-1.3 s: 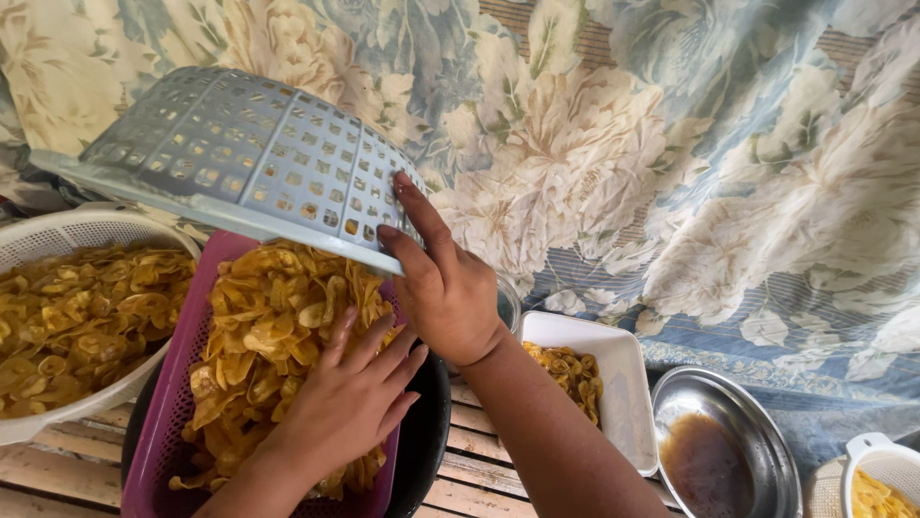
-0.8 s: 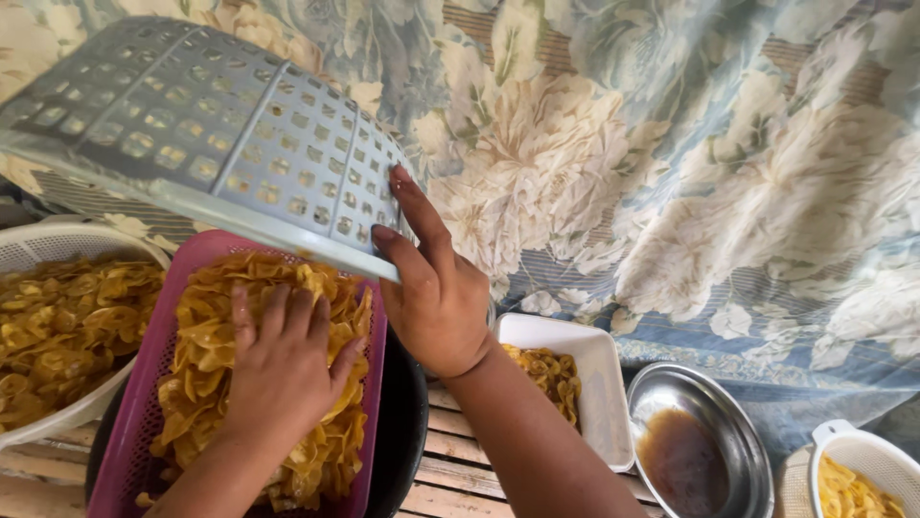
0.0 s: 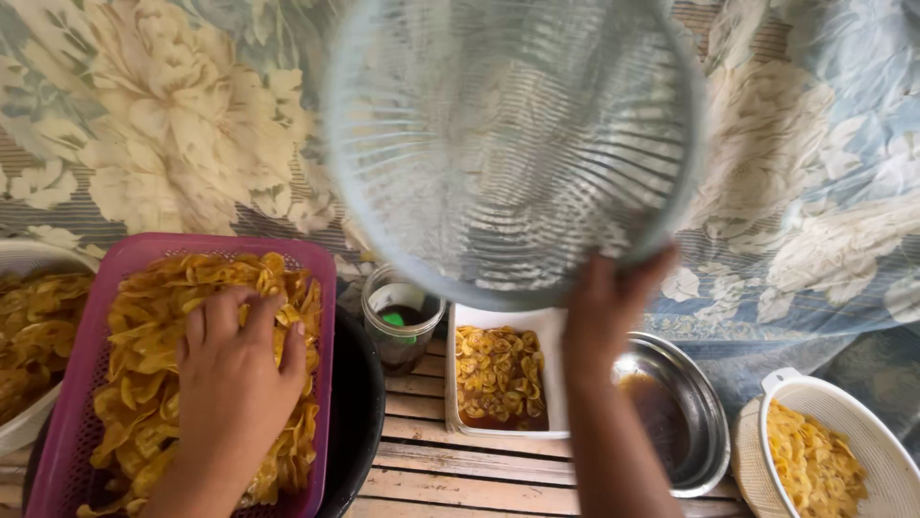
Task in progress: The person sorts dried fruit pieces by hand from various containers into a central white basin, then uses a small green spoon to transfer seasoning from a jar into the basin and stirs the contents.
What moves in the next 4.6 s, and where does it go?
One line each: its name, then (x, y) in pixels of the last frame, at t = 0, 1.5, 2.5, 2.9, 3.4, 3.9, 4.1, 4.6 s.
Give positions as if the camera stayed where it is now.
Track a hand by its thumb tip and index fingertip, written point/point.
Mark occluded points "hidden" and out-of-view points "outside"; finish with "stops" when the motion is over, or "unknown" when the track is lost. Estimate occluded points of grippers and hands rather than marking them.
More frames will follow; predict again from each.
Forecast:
light blue plastic colander: (515, 144) (733, 428) (653, 420) (655, 423) (660, 410) (652, 424) (655, 418) (654, 415)
white square plastic tub: (507, 370) (645, 350) (733, 375) (742, 389) (765, 389) (764, 404) (768, 400) (781, 396)
left hand: (297, 330)/(278, 306) (582, 361)/(574, 282) (585, 403)/(555, 369) (585, 403)/(556, 366) (593, 401)/(583, 376) (586, 393)/(564, 362) stops
right hand: (596, 251)/(679, 237) (679, 431)/(658, 425) (771, 462)/(765, 409) (781, 477)/(776, 425) (808, 497)/(813, 446) (815, 489)/(817, 435) (826, 495)/(830, 438) (829, 498)/(859, 447)

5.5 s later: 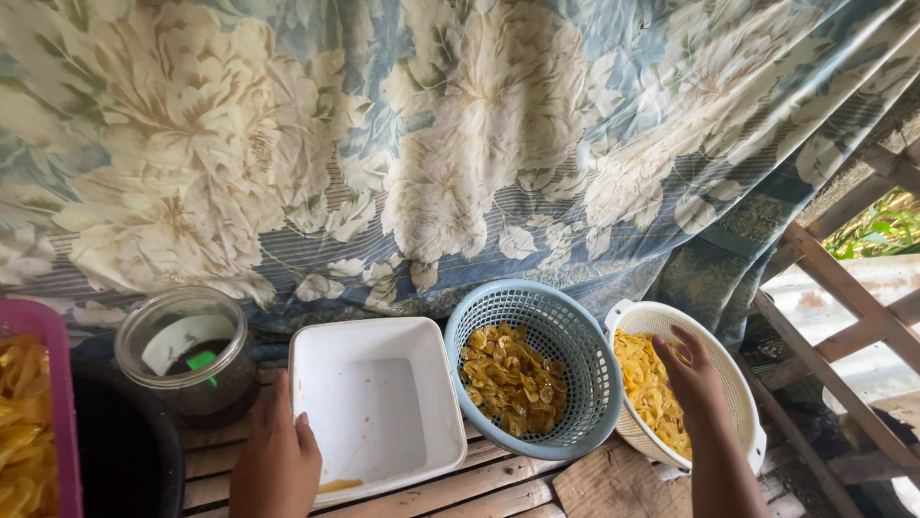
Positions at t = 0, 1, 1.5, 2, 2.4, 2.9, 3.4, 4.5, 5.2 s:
handful of banana chips: hidden hidden hidden (678, 384) (654, 309) (345, 408) (355, 415) stops
left hand: (303, 419)/(280, 377) (307, 396)/(278, 364) (297, 400)/(273, 367) stops
right hand: (656, 337)/(673, 324) (610, 400)/(636, 358) (641, 380)/(663, 357) (672, 384)/(686, 370) (641, 317)/(651, 288) (346, 400)/(355, 336) (500, 307)/(491, 300) (473, 377)/(476, 373) (660, 372)/(690, 372)

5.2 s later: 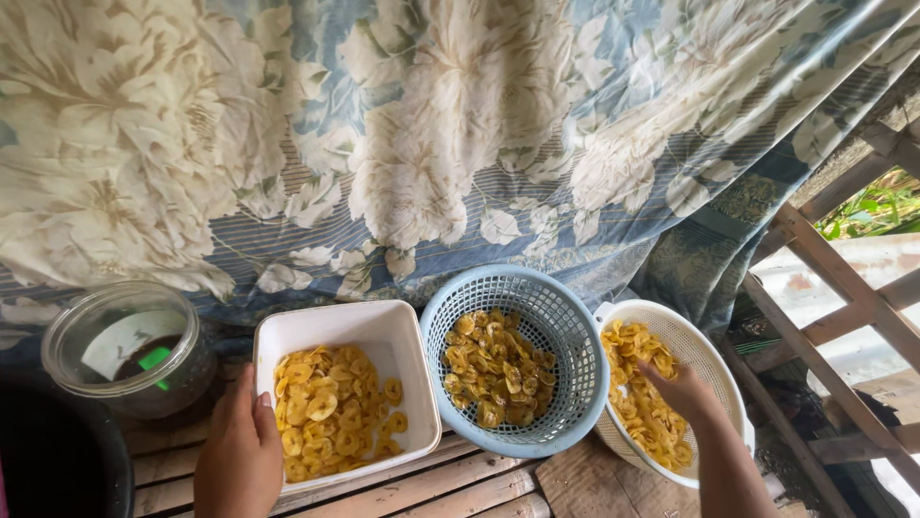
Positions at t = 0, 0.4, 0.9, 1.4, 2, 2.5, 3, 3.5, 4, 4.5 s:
clear jar of dark syrup: (132, 353) (132, 353) (132, 353) (132, 353) (132, 353) (132, 353) (136, 372) (158, 367) (179, 364) (189, 366)
small green measuring spoon: (155, 360) (155, 360) (155, 360) (155, 360) (155, 360) (155, 360) (155, 360) (191, 386) (210, 361) (236, 349)
handful of banana chips: hidden hidden (625, 391) (620, 394) (577, 323) (331, 407) hidden hidden hidden hidden
left hand: (266, 397)/(247, 367) (262, 398)/(244, 368) (260, 397)/(241, 368) (263, 392)/(245, 362) (262, 396)/(243, 365) (261, 395)/(234, 374) (70, 333)/(79, 325) (124, 333)/(136, 319) (136, 341)/(149, 330) (143, 341)/(151, 322)
right hand: (643, 362)/(672, 361) (607, 408)/(631, 379) (595, 413)/(622, 383) (599, 405)/(609, 385) (563, 319)/(564, 292) (349, 351)/(350, 341) (149, 352)/(148, 334) (182, 384)/(191, 378) (192, 352)/(195, 352) (294, 330)/(285, 334)

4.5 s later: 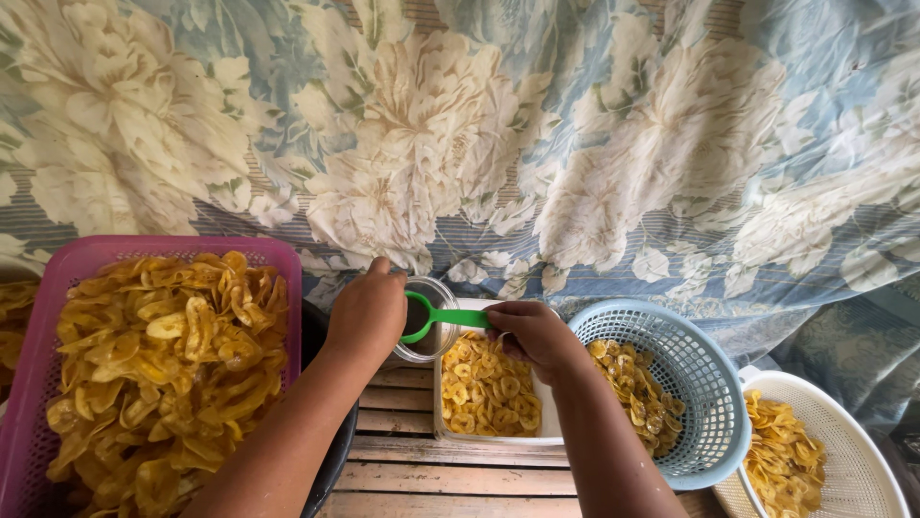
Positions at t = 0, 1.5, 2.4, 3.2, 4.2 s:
clear jar of dark syrup: (420, 319) (416, 326) (422, 323) (406, 313) (376, 310)
small green measuring spoon: (436, 317) (418, 317) (455, 326) (537, 324) (376, 321)
left hand: (398, 293)/(401, 280) (397, 293)/(403, 283) (399, 292)/(402, 282) (387, 276)/(391, 269) (439, 376)/(434, 368)
right hand: (493, 313)/(482, 314) (448, 314)/(439, 312) (523, 325)/(511, 327) (585, 357)/(585, 344) (571, 380)/(582, 339)

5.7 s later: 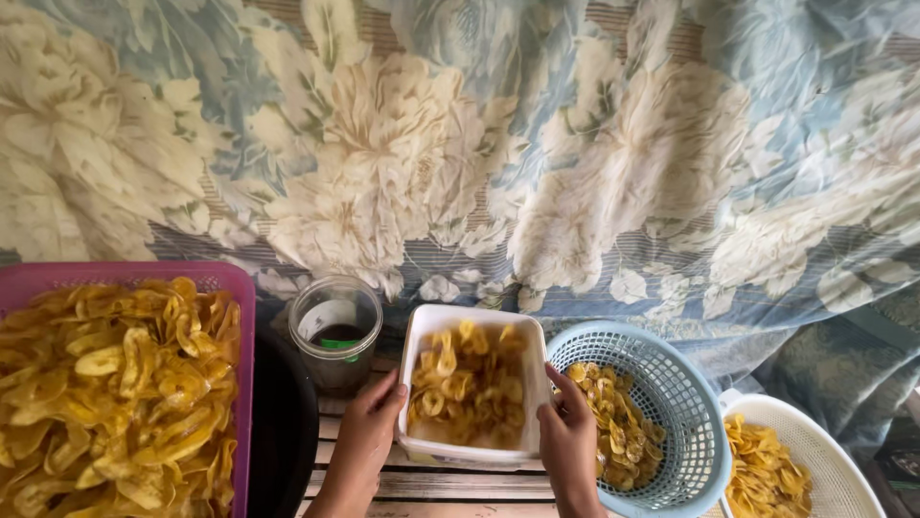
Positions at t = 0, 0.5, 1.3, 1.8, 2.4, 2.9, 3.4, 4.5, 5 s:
white square plastic tub: (473, 386) (471, 376) (475, 367) (477, 369) (474, 377) (474, 377) (484, 382) (473, 368) (475, 367)
left hand: (401, 392)/(404, 375) (396, 390)/(399, 374) (394, 371)/(393, 350) (398, 370)/(398, 349) (402, 397)/(407, 379) (401, 388)/(398, 371) (405, 388)/(402, 367) (402, 387)/(403, 368) (399, 381)/(399, 361)
right hand: (545, 416)/(552, 371) (543, 407)/(549, 365) (542, 393)/(555, 352) (546, 395)/(557, 353) (542, 412)/(548, 376) (546, 397)/(552, 358) (550, 402)/(559, 362) (544, 407)/(551, 370) (544, 399)/(549, 363)

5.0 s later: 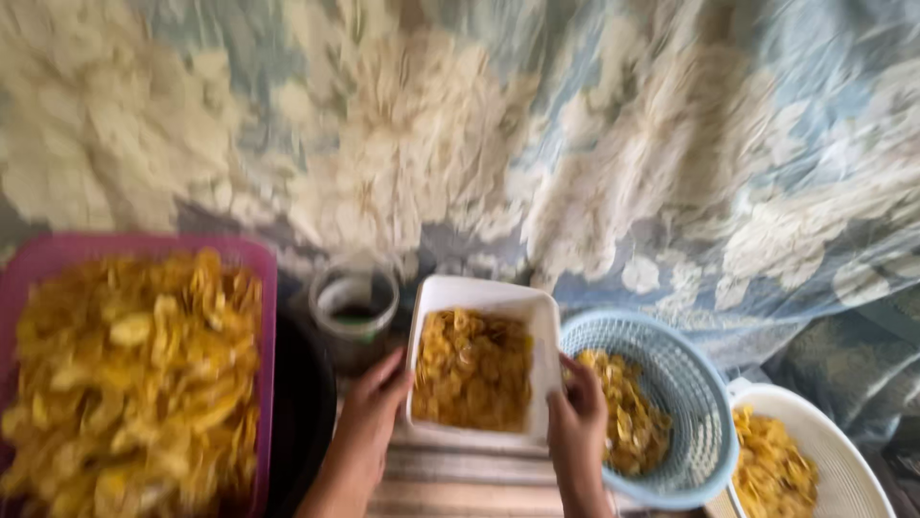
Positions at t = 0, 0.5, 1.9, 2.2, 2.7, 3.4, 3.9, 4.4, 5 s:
left hand: (408, 373)/(407, 354) (408, 369)/(405, 348) (413, 368)/(411, 352) (413, 355)/(408, 334) (416, 362)/(416, 347) (406, 368)/(405, 350) (406, 366)/(410, 350) stops
right hand: (551, 392)/(557, 357) (552, 384)/(560, 349) (557, 386)/(566, 350) (553, 373)/(566, 335) (558, 386)/(567, 350) (552, 390)/(566, 348) (550, 381)/(559, 345) (552, 383)/(560, 346) (552, 391)/(558, 354)

